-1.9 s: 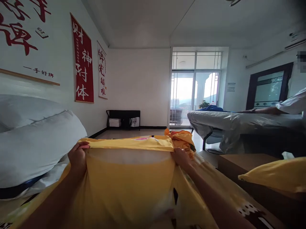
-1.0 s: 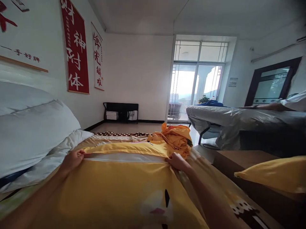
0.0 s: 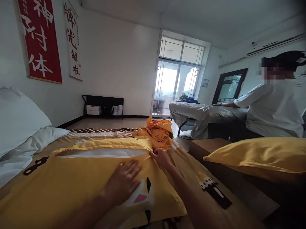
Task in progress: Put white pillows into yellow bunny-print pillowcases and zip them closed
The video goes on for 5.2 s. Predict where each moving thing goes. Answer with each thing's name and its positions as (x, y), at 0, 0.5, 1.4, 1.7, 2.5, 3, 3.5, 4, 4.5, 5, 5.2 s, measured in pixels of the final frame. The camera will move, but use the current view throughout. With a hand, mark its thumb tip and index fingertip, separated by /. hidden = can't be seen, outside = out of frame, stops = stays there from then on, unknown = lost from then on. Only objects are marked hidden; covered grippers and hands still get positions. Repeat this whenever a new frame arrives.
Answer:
left hand: (140, 181)/(143, 168) (151, 171)/(151, 168) (149, 153)/(150, 155) unknown
right hand: (151, 153)/(154, 158) (152, 154)/(153, 155) (152, 153)/(151, 156) (153, 155)/(152, 156) (149, 156)/(146, 158) (150, 155)/(149, 158) (149, 156)/(148, 157) (152, 158)/(149, 159) (151, 152)/(148, 155) (149, 157)/(148, 160) (150, 157)/(149, 159)

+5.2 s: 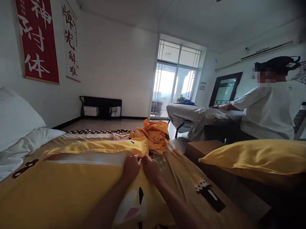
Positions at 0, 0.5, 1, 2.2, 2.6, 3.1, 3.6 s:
pillow in yellow bunny-print pillowcase: (84, 189) (85, 190) (89, 182) (87, 187) (90, 188) (90, 190) (92, 187)
left hand: (142, 159)/(143, 161) (138, 157)/(139, 159) (135, 155)/(137, 152) (118, 149)/(119, 152) (106, 150)/(106, 154) (84, 151)/(83, 157) (52, 153)/(55, 156)
right hand: (145, 159)/(143, 161) (144, 161)/(142, 162) (149, 159)/(147, 163) (132, 153)/(130, 154) (132, 153)/(131, 156) (133, 154)/(132, 157) (138, 151)/(135, 155)

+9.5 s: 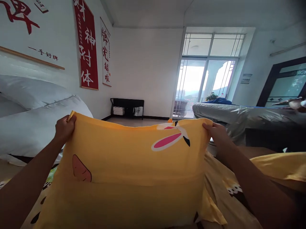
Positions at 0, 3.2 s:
pillow in yellow bunny-print pillowcase: (129, 175) (135, 162)
right hand: (201, 124)/(201, 126) (182, 147)/(180, 142)

